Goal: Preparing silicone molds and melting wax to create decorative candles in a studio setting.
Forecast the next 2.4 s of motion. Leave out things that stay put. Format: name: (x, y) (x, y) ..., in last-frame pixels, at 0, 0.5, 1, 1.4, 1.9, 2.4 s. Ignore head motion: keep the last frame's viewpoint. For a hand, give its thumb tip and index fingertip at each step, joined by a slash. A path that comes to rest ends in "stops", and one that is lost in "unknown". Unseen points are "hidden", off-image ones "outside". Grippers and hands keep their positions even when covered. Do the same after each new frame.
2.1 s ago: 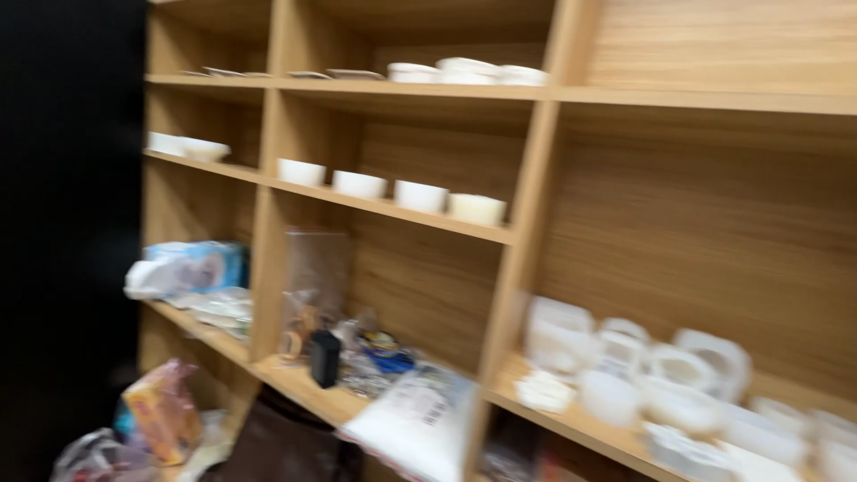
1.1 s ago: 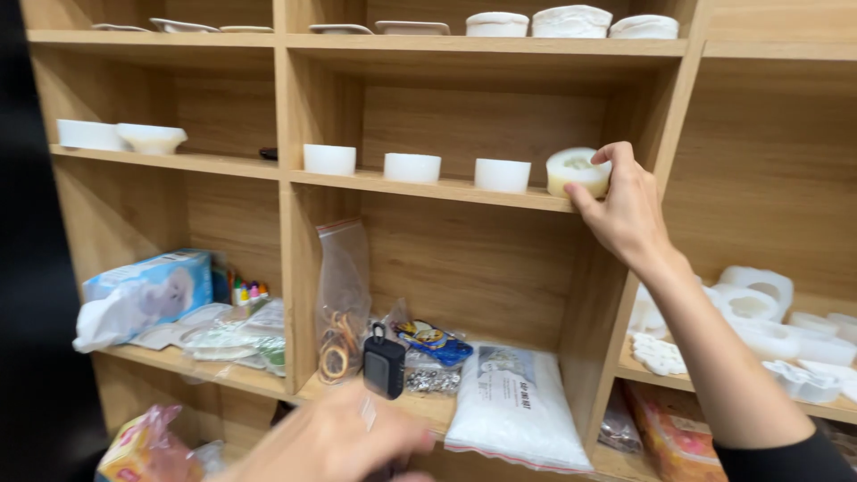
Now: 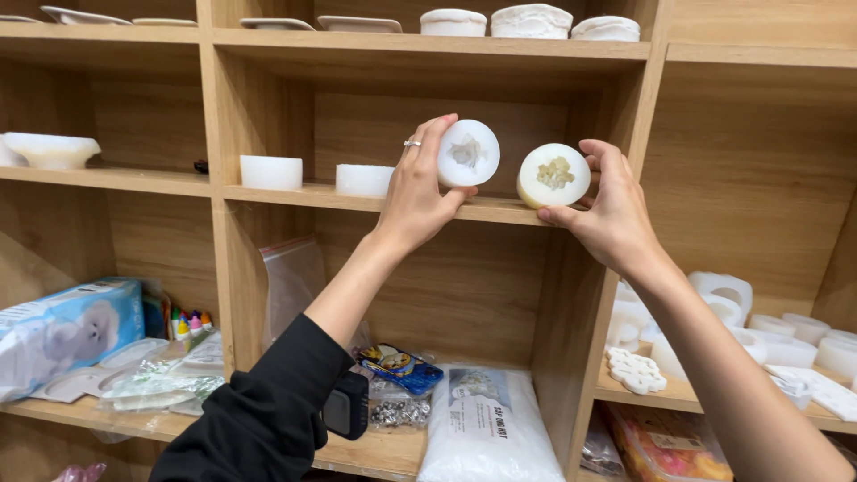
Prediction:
white round mold with flower cavity: (466, 153) (458, 172) (455, 190) stops
white round mold with four holes: (363, 181) (363, 181) (374, 181) (366, 142) (368, 146) (371, 187)
left hand: (472, 190)/(455, 117) (477, 191)/(438, 128) (390, 196)/(334, 159) (391, 181)/(338, 102) (395, 185)/(334, 105) (339, 138)/(285, 100)
right hand: (542, 209)/(584, 143) (536, 212)/(574, 143) (536, 215)/(566, 155) (539, 217)/(570, 159) (541, 218)/(575, 160) (545, 219)/(580, 163)

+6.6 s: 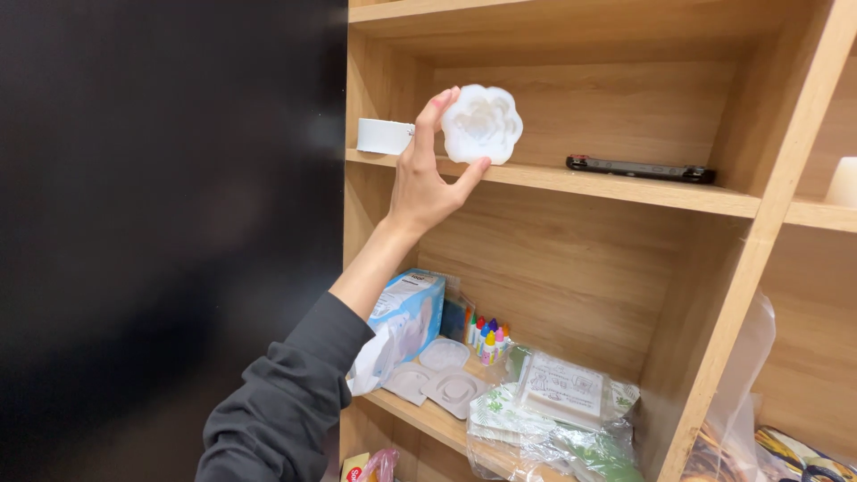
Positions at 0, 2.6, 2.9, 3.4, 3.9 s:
white scalloped flower mold: (481, 126) (468, 146) stops
left hand: (486, 160)/(442, 90) outside outside outside outside

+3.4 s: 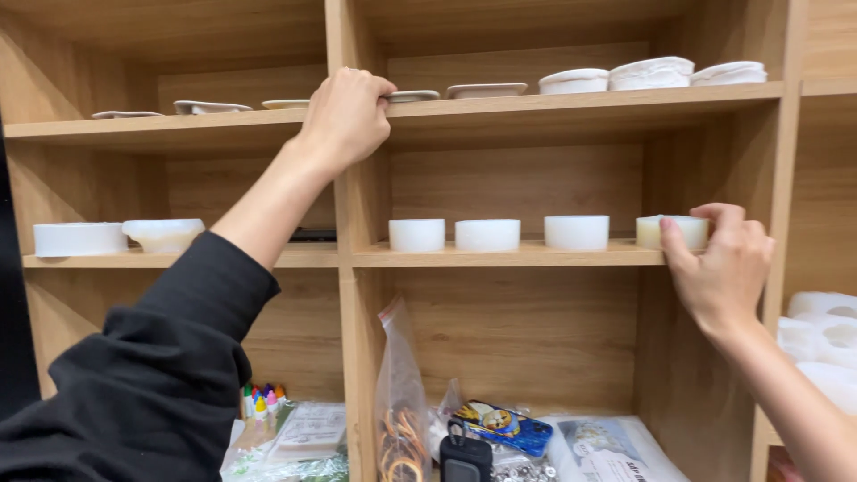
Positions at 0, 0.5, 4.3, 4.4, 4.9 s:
flat rectangular silicone mold: (486, 90) (490, 73) hidden hidden hidden
left hand: (386, 97)/(399, 89) (474, 112)/(468, 89) outside outside unknown
right hand: (669, 226)/(701, 228) (659, 227)/(690, 218) outside outside unknown

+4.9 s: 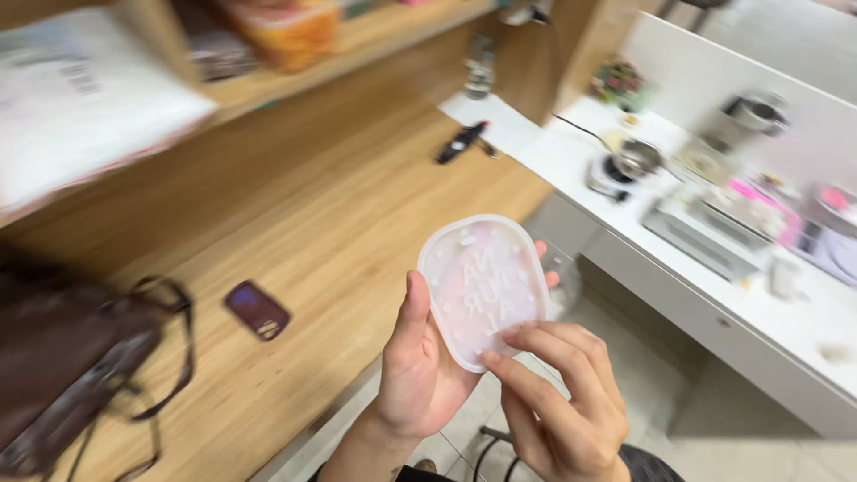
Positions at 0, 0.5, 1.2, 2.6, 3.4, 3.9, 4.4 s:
translucent oval mold with lettering: (482, 291) (658, 192) (717, 198) (718, 155) (719, 147) (751, 154) (783, 168)
small round wax piece: hidden hidden hidden (712, 192) (777, 264) (817, 307) (815, 316)
left hand: (400, 267)/(505, 231) (620, 163)/(670, 174) (698, 183)/(705, 201) (698, 160)/(695, 162) (699, 150)/(696, 151) (729, 154)/(726, 155) (760, 167)/(757, 169)
right hand: (508, 373)/(495, 352) (686, 229)/(707, 208) (730, 217)/(723, 216) (739, 188)/(724, 186) (720, 188)/(726, 190) (821, 305)/(824, 313) (830, 332)/(834, 328)

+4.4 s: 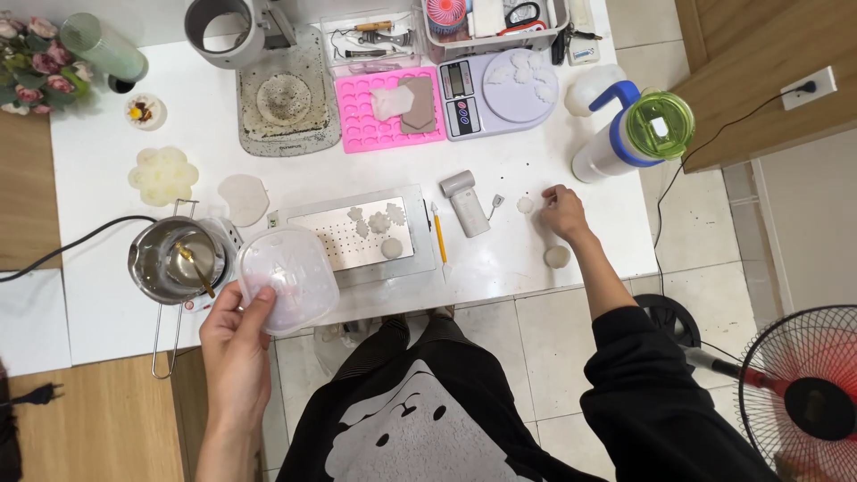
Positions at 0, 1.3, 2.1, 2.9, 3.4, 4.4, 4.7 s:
translucent oval mold with lettering: (287, 278) (223, 298) (300, 256) (275, 270) stops
steel melting pot with wire handle: (175, 261) (175, 261) (175, 261) (175, 261) (175, 256) (210, 188) (217, 198)
long gold stirring spoon: (195, 269) (195, 269) (195, 269) (195, 269) (195, 269) (273, 196) (275, 205)
tiny flat wax flower: hidden hidden (593, 226) (571, 234) stops
left hand: (265, 290)/(270, 281) (226, 307)/(228, 292) (306, 276)/(272, 247) (139, 324)/(181, 333) (147, 311)/(198, 323) (182, 263)/(211, 288) (194, 277)/(218, 300)
right hand: (546, 212)/(547, 197) (324, 268)/(308, 251) (591, 223)/(598, 219) (362, 270)/(354, 248) (326, 276)/(336, 272) (253, 256)/(278, 269) (256, 258)/(281, 272)

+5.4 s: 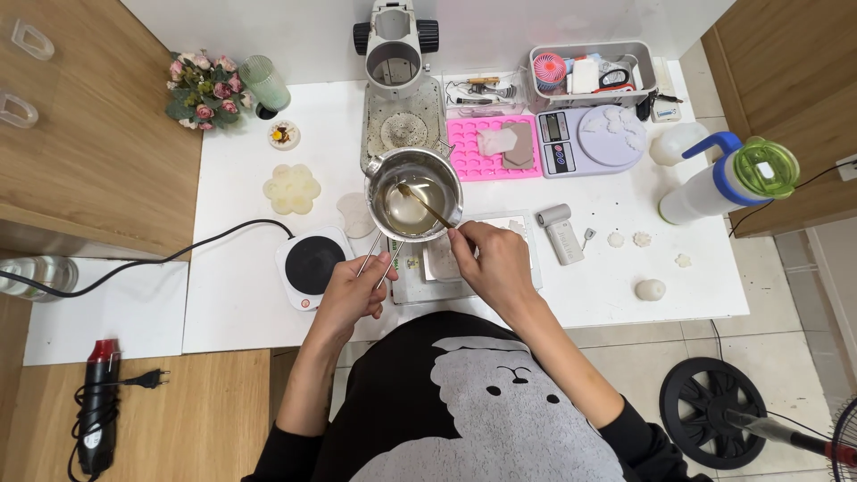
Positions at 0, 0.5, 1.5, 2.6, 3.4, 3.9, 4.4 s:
long gold stirring spoon: (428, 210) (437, 203) (471, 218) stops
left hand: (385, 253)/(393, 281) (385, 256)/(390, 281) (397, 275)/(391, 288) stops
right hand: (452, 234)/(456, 240) (462, 216)/(460, 211) (512, 227)/(509, 221) stops

